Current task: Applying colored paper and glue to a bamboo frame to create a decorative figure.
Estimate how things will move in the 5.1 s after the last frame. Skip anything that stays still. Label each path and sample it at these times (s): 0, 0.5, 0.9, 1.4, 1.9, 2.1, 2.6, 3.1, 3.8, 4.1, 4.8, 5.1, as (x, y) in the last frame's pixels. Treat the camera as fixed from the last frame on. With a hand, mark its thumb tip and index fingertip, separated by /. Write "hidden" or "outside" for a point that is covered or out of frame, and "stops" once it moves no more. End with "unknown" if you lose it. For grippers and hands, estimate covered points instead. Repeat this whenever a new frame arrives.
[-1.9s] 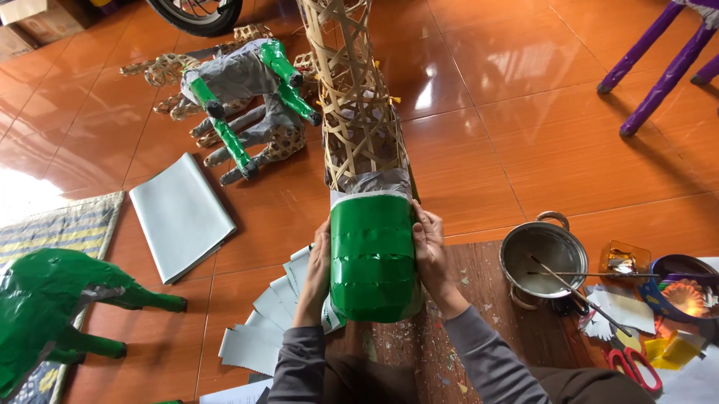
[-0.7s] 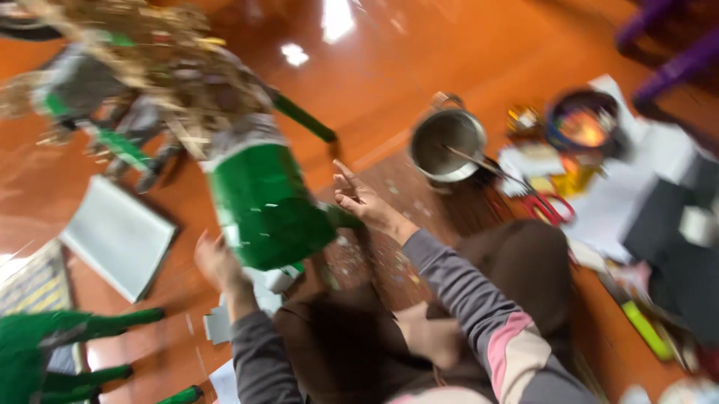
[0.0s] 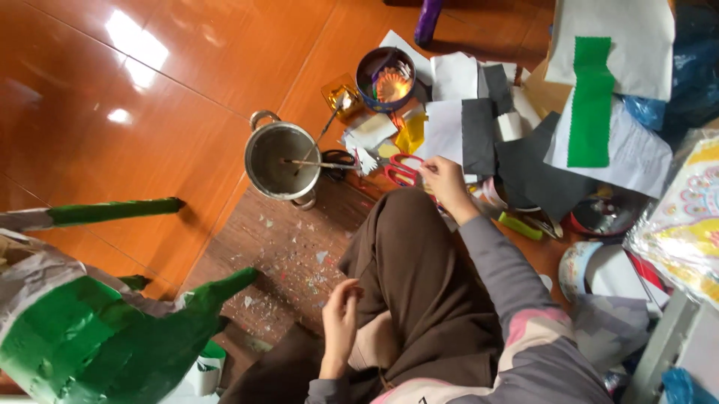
small grey paper piece: (373, 131) (385, 119) (379, 138) (294, 233) (283, 291) (284, 290) (271, 299) (243, 301) (245, 308) (228, 303) (219, 308) (230, 304)
wooden glue stick: (321, 164) (321, 164) (321, 164) (321, 164) (302, 146) (304, 174) (309, 191) (277, 257) (285, 268) (294, 290) (302, 274) (305, 263)
left hand: (354, 294)/(356, 282) (354, 293)/(356, 285) (360, 292)/(363, 285) (293, 263)/(308, 249) (272, 292)/(275, 276) (278, 284)/(273, 277) (264, 294)/(261, 281) (233, 299)/(218, 282) (232, 304)/(219, 281) (215, 307)/(200, 285) (214, 316)/(197, 292) (224, 312)/(209, 288)
right hand: (419, 167)/(422, 165) (346, 123)/(353, 123) (375, 125)/(377, 124) (310, 257)/(307, 247) (318, 148)/(314, 145) (323, 180)/(321, 176) (321, 197)/(315, 205) (322, 259)/(306, 253) (325, 270)/(310, 259) (335, 290)/(322, 284) (339, 279)/(331, 269) (340, 271)/(333, 261)

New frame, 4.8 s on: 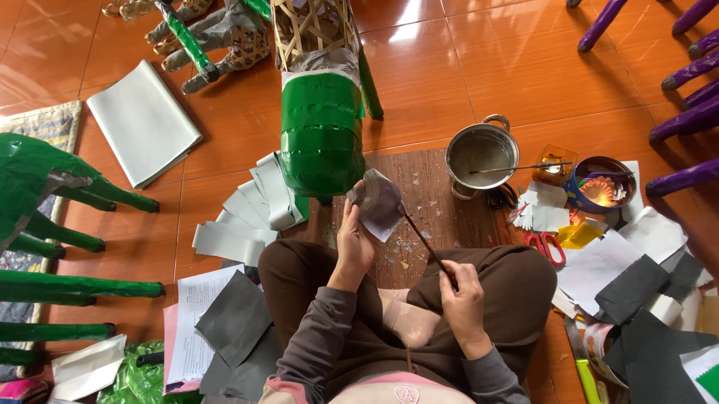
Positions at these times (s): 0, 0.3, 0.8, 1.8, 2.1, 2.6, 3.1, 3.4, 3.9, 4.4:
bamboo animal frame partly covered in green paper: (320, 81) (320, 81) (320, 81) (320, 81) (320, 81) (320, 81) (320, 81) (320, 81) (320, 81) (311, 99)
small grey paper piece: (379, 204) (384, 210) (396, 224) (394, 218) (393, 214) (390, 206) (394, 191) (382, 156) (345, 81) (337, 100)
wooden glue stick: (425, 242) (431, 238) (432, 215) (410, 254) (409, 274) (454, 247) (477, 201) stops
left hand: (355, 205)/(362, 181) (361, 209)/(368, 186) (373, 215)/(385, 195) (350, 200)/(380, 190) (365, 200)/(377, 186) (353, 195)/(371, 179) (357, 180)/(381, 166) (362, 176)/(345, 139) (335, 75)/(326, 82) (331, 84)/(323, 92)
right hand: (442, 273)/(444, 261) (444, 269)/(448, 258) (447, 248)/(451, 237) (436, 280)/(435, 271) (433, 299)/(433, 288) (482, 276)/(477, 270) (421, 218)/(407, 204) (420, 143)/(418, 144) (365, 71)/(362, 84) (349, 88)/(344, 102)

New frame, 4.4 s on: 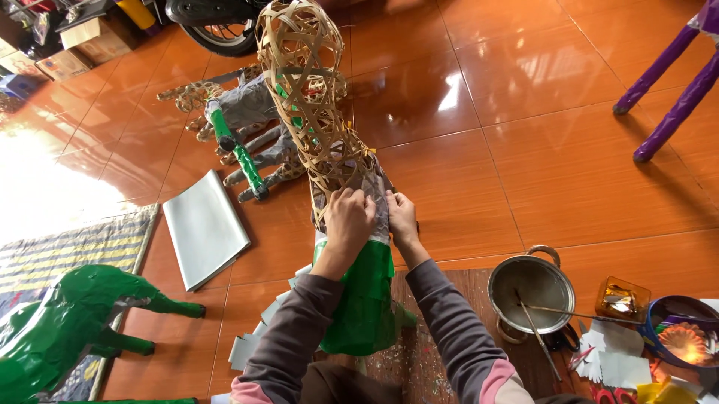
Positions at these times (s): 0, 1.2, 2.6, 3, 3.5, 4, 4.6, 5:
small grey paper piece: (377, 204) (371, 205) (374, 177) stops
small grey paper piece: (625, 370) (625, 370) (623, 332) (641, 328) (453, 360) (438, 363) (429, 340) (439, 333)
wooden glue stick: (538, 336) (538, 336) (538, 336) (538, 336) (538, 336) (512, 305) (495, 305) (455, 351)
left hand: (370, 199)/(362, 205) (351, 207)/(359, 179) (456, 389)/(466, 372) (457, 396)/(468, 382) (432, 328)/(451, 327) (415, 333)/(436, 329) (417, 331)/(427, 305) (435, 338)/(445, 294)
right hand: (390, 189)/(384, 202) (416, 255)/(409, 246) (619, 330)/(623, 332) (662, 334)/(666, 330) (455, 376)/(451, 355) (514, 331)/(519, 310) (508, 330)/(497, 321) (485, 393)/(479, 372)

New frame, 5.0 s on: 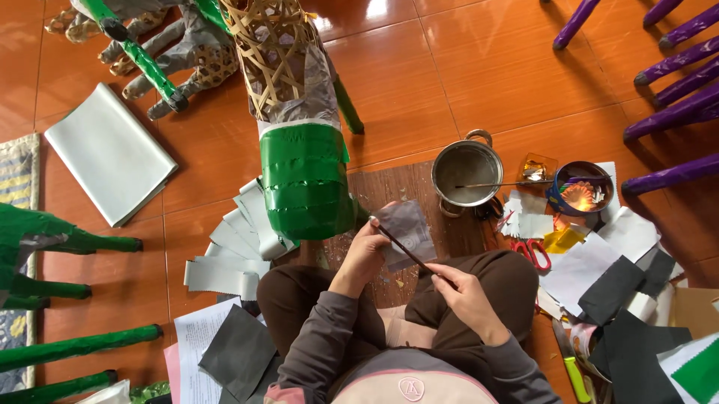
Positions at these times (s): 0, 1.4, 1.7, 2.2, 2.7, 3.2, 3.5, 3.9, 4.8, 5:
bamboo animal frame partly covered in green paper: (298, 121) (298, 121) (298, 121) (298, 121) (298, 121) (298, 121) (298, 121) (298, 121) (297, 105) (300, 107)
small grey paper piece: (402, 235) (388, 211) (395, 218) (400, 226) (394, 204) (389, 207) (397, 227) (314, 266) (230, 115) (236, 114)
wooden glue stick: (407, 251) (433, 256) (448, 244) (443, 237) (415, 251) (437, 244) (479, 196) hidden hidden hidden
left hand: (390, 243)/(396, 203) (367, 211)/(382, 200) (371, 215)/(386, 205) (378, 219)/(396, 211) (369, 211)/(380, 205) (359, 204)/(376, 192) (368, 212)/(387, 202) (330, 223)/(367, 223) (249, 102)/(255, 82) (261, 101)/(257, 80)
right hand: (434, 280)/(428, 265) (457, 286)/(454, 273) (462, 273)/(466, 262) (460, 265)/(461, 250) (442, 283)/(438, 272) (460, 273)/(459, 262) (479, 212)/(483, 184) (350, 210)/(343, 215) (236, 83)/(237, 81) (246, 83)/(241, 73)

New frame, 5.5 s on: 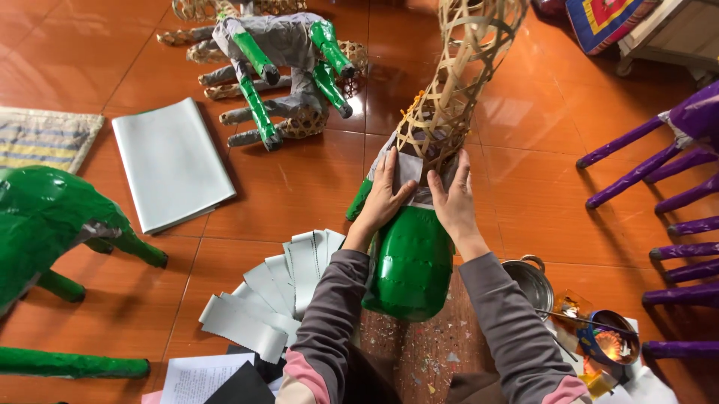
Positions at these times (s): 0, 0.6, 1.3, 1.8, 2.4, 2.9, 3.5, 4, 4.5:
small grey paper piece: (404, 174) (411, 185) (417, 183) (404, 178) stops
white-backed paper strip with zigzag edge: hidden hidden hidden hidden hidden (303, 261) (295, 269) (287, 269) (353, 386)
left hand: (414, 182)/(392, 147) (384, 172)/(384, 154) (373, 172)/(389, 163) (293, 216)/(309, 215) (274, 297)/(273, 299) (302, 303)/(294, 296) (297, 289)/(294, 292) (282, 281)/(278, 276) (344, 381)/(359, 365)
right hand: (431, 171)/(466, 147) (412, 171)/(467, 142) (402, 206)/(406, 183) (484, 265)/(486, 255) (445, 346)/(444, 352) (481, 375)/(466, 370) (480, 375)/(466, 366) (470, 380)/(457, 374) (354, 395)/(352, 371)

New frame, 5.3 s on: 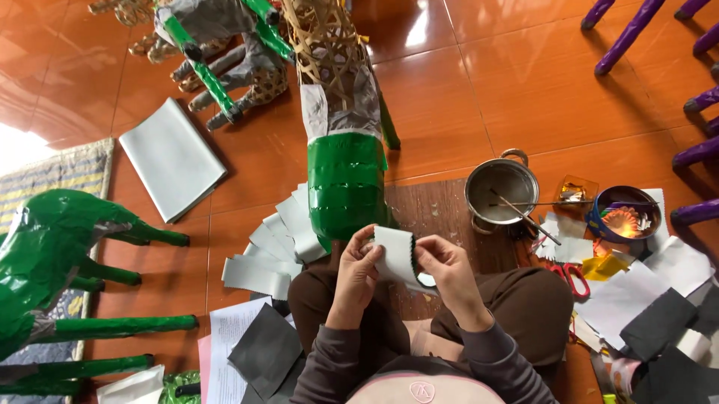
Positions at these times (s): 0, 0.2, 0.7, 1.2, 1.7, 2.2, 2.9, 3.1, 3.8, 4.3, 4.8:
white-backed paper strip with zigzag edge: (399, 258) (398, 252) (401, 265) (402, 261) (417, 257) (416, 248) (413, 258) (414, 270) (438, 265) (440, 258) (433, 264)
red-handled scissors: (566, 276) (566, 276) (566, 276) (566, 276) (566, 276) (566, 276) (550, 264) (555, 269) (508, 332) stops
left hand: (379, 248)/(377, 230) (381, 245)/(375, 241) (382, 243)/(380, 241) (389, 240)/(389, 235) (408, 248)/(401, 218) (389, 203)/(423, 206) (409, 241)/(423, 235) (409, 245)/(422, 232) (438, 259)/(441, 226) stops
right hand: (418, 249)/(409, 250) (427, 239)/(415, 239) (421, 246)/(413, 241) (416, 251)/(411, 243) (427, 249)/(426, 244) (434, 279)/(431, 267) (552, 270)/(559, 269) (546, 274)/(558, 274) (527, 358)/(486, 347) (533, 347)/(490, 350) (535, 351)/(492, 351)

